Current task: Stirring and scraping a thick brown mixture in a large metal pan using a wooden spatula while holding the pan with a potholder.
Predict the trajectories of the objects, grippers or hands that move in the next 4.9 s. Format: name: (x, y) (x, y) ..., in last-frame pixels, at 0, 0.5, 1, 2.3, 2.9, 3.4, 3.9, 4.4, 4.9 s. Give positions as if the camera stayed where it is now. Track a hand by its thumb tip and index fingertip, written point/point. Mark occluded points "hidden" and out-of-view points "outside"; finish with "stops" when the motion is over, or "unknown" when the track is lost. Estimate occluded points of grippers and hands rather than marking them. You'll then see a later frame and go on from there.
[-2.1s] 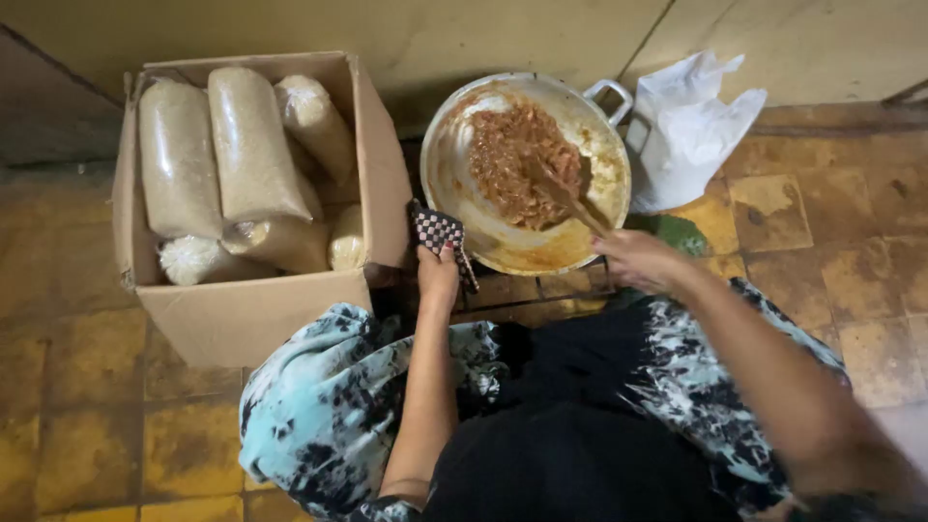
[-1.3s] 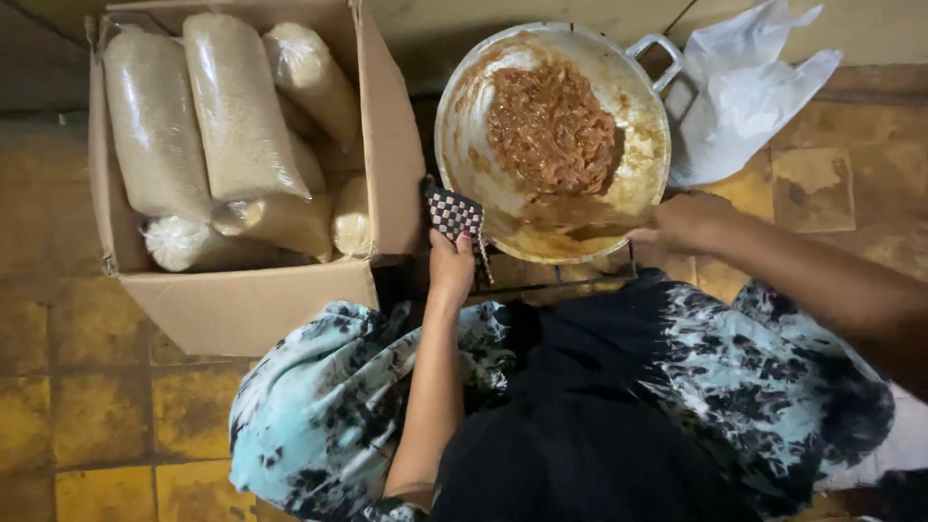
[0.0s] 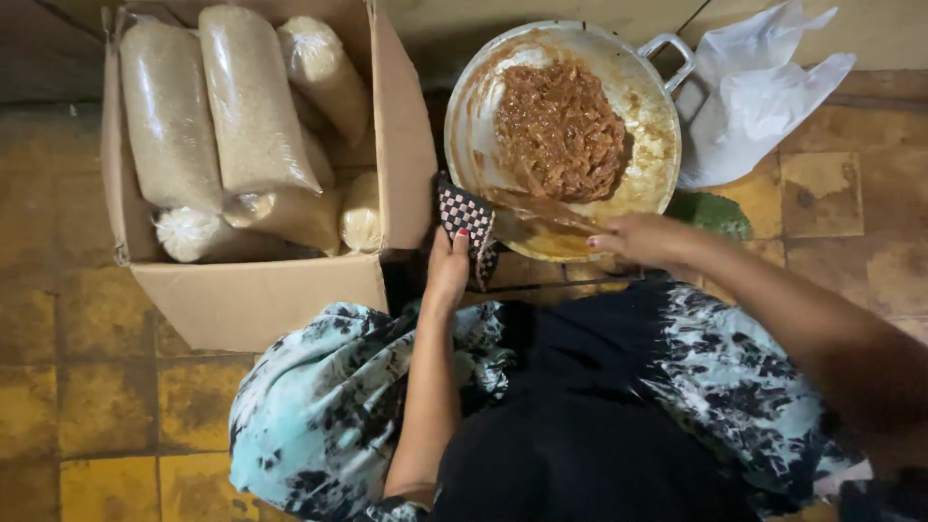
wooden spatula: (558, 216) (536, 116) (609, 224) (659, 153) (704, 170) (717, 147) (665, 193) (652, 205) (638, 205)
left hand: (463, 229)/(458, 217) (461, 229)/(452, 228) (461, 230)/(452, 231) (464, 227)/(455, 234) (463, 228)/(455, 234) (464, 225)/(454, 233) (464, 225)/(456, 235) (466, 226)/(457, 234) (457, 231)/(452, 241)
right hand: (586, 244)/(602, 246) (541, 133)/(541, 163) (626, 210)/(606, 261) (687, 185)/(705, 167) (778, 202)/(770, 188) (756, 170)/(789, 161) (691, 201)/(707, 195) (691, 200)/(690, 193) (688, 182)/(688, 188)

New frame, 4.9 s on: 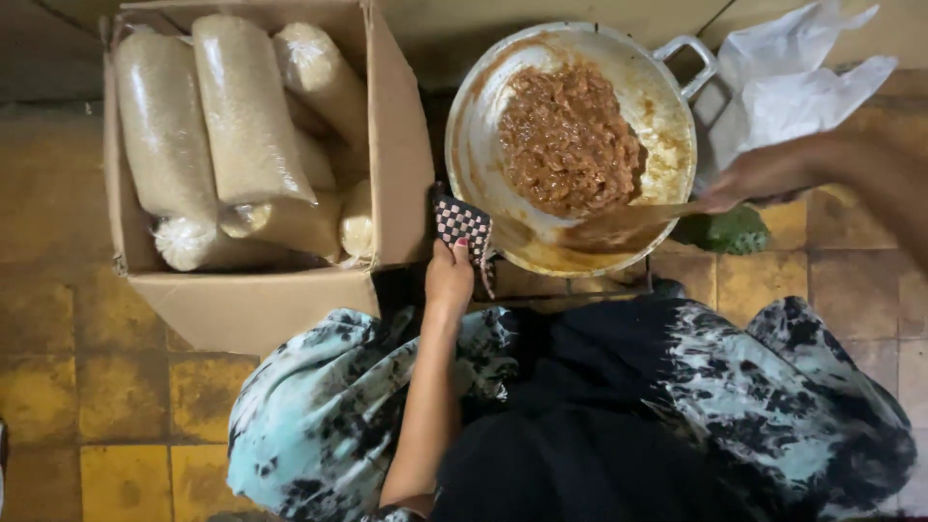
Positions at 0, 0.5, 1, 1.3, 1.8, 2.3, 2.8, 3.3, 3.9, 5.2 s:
wooden spatula: (650, 219) (596, 223) (553, 201) (582, 214) (537, 187) (603, 242) (646, 214) (680, 200) (673, 153) (557, 230)
checkered woven potholder: (463, 225) (460, 228) (465, 228) (465, 229) (466, 225) (462, 239) (447, 315) (298, 232) (306, 213) (252, 244)
left hand: (460, 241)/(456, 249) (455, 242)/(453, 245) (457, 242)/(456, 246) (460, 242)/(458, 248) (464, 240)/(460, 242) (455, 256)/(451, 256) (442, 335)/(430, 323) (274, 275)/(285, 221) (281, 239)/(275, 201) (241, 286)/(243, 242)
right hand: (703, 199)/(704, 202) (660, 227)/(641, 230) (583, 219)/(570, 221) (607, 221)/(631, 245) (547, 192)/(544, 207) (609, 239)/(623, 287) (669, 214)/(681, 228) (722, 224)/(721, 206) (692, 180)/(733, 189) (587, 246)/(589, 246)

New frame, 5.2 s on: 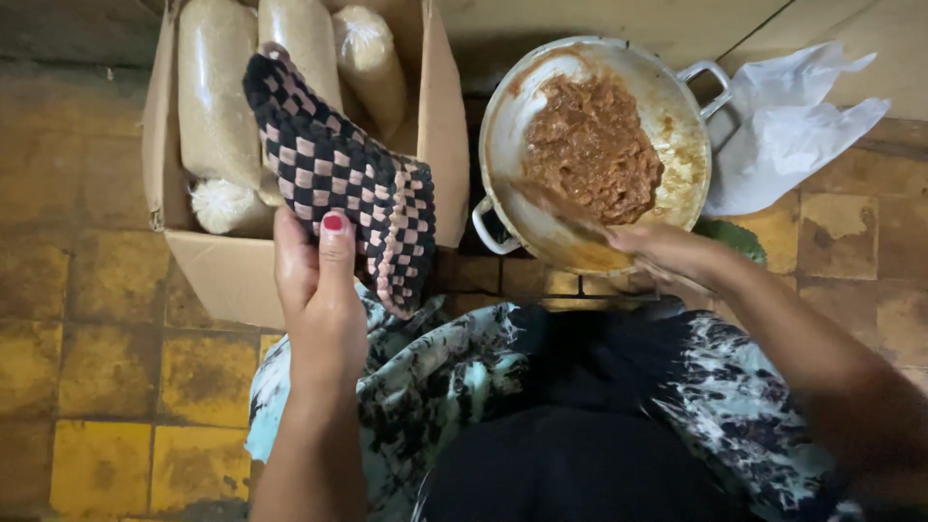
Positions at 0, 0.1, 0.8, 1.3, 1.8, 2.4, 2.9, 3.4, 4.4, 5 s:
wooden spatula: (583, 225) (592, 244) (544, 197) (529, 160) (587, 116) (584, 234) (570, 238) (540, 172) (534, 196) (533, 155)
checkered woven potholder: (345, 181) (341, 174) (360, 172) (360, 169) (346, 173) (461, 265) (478, 218) stops
left hand: (333, 219)/(333, 181) (329, 214)/(331, 180) (343, 223)/(344, 193) (349, 218)/(351, 211) (329, 207)/(338, 199) (455, 267)/(436, 256) (473, 229)/(468, 222) (474, 227)/(466, 215) (484, 226)/(476, 217) (482, 225)/(471, 219)
right hand: (613, 241)/(611, 243) (618, 257)/(618, 267) (555, 221)/(557, 216) (530, 197)/(529, 195) (594, 128)/(567, 140) (624, 260)/(614, 266) (614, 259)/(597, 258) (555, 200)/(551, 199) (543, 224)/(544, 223) (535, 183)/(543, 183)

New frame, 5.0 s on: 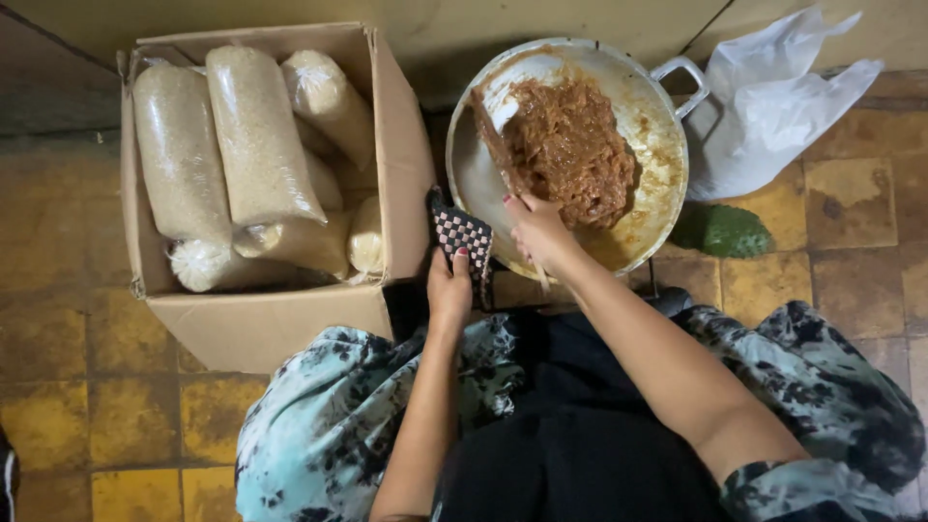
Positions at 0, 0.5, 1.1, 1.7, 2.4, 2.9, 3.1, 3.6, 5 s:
wooden spatula: (506, 171) (554, 121) (617, 252) (678, 217) (684, 151) (675, 139) (700, 131) (722, 144) (703, 204)
right hand: (510, 200)/(521, 196) (550, 137)/(541, 152) (639, 243)/(626, 279) (716, 227)/(740, 241) (704, 175)/(716, 168) (691, 153)/(696, 143) (723, 140)/(728, 139) (750, 147)/(758, 152) (702, 214)/(741, 189)

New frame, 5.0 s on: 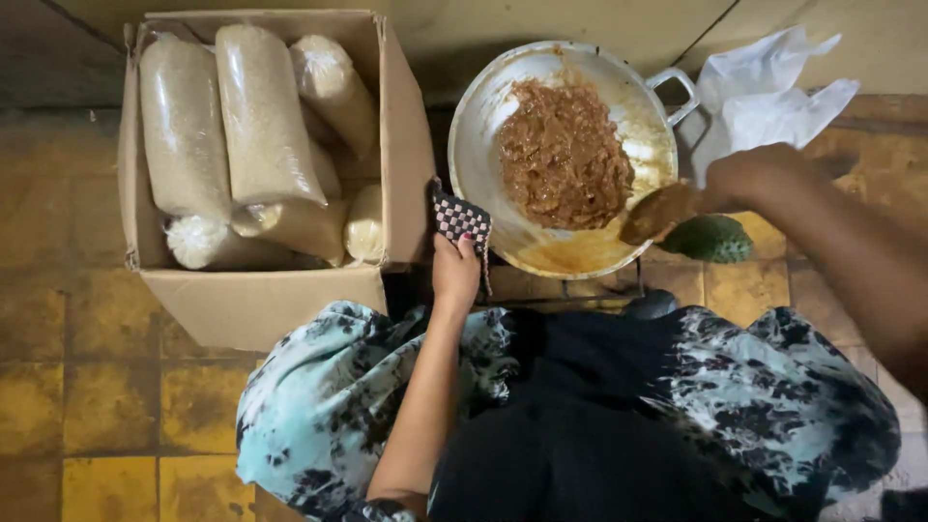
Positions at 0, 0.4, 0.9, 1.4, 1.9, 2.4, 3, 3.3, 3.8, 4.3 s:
wooden spatula: (689, 202) (682, 223) (649, 232) (592, 237) (713, 168) (646, 208) (541, 186) (602, 207) (679, 179) (691, 185)
right hand: (687, 210)/(724, 189) (688, 225)/(694, 200) (680, 232)/(705, 233) (616, 247)/(617, 247) (781, 167)/(779, 159) (681, 238)/(698, 221) (543, 192)/(526, 210) (620, 212)/(588, 226) (697, 218)/(642, 234) (721, 230)/(746, 218)

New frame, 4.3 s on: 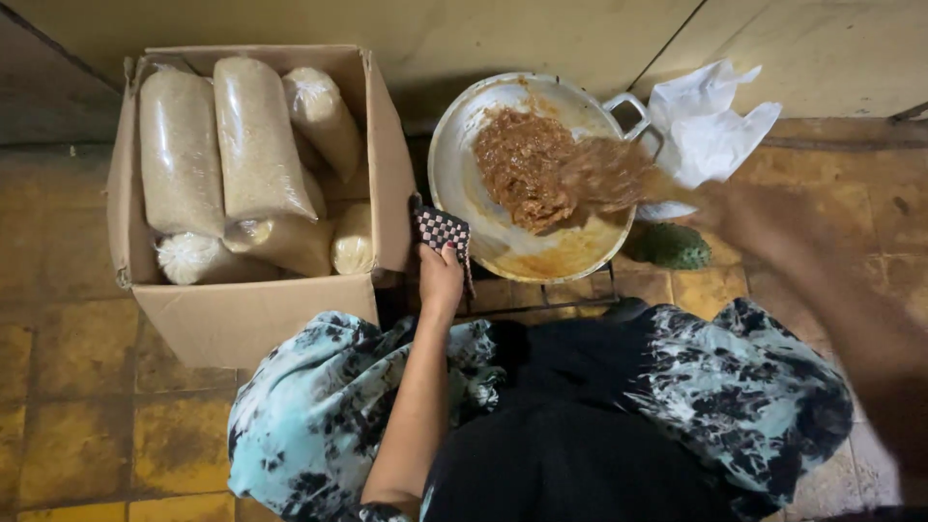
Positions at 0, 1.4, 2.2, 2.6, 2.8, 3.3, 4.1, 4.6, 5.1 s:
wooden spatula: (650, 183) (563, 193) (609, 178) (584, 214) (632, 203) (627, 162) (568, 164) (605, 182) (629, 186)
right hand: (680, 219)/(700, 209) (574, 190)/(554, 203) (622, 205)/(586, 218) (609, 247)/(601, 253) (661, 233)/(673, 227) (646, 186)/(654, 173) (618, 196)/(602, 175) (672, 216)/(650, 189) (654, 230)/(675, 209)

